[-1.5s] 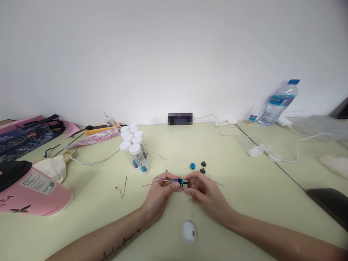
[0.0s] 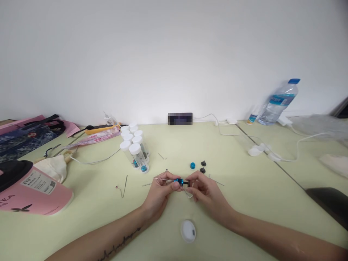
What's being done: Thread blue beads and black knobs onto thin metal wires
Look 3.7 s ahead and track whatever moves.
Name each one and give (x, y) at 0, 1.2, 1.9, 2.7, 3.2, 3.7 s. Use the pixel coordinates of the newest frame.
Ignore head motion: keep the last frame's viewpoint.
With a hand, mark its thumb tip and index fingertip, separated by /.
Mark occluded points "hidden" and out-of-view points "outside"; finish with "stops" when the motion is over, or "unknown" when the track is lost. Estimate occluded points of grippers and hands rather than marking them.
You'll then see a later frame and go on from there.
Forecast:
right hand: (187, 186)/(188, 184) (188, 182)/(191, 188) (187, 185)/(190, 183) (196, 176)/(186, 176) (195, 175)/(185, 174) (196, 175)/(186, 180)

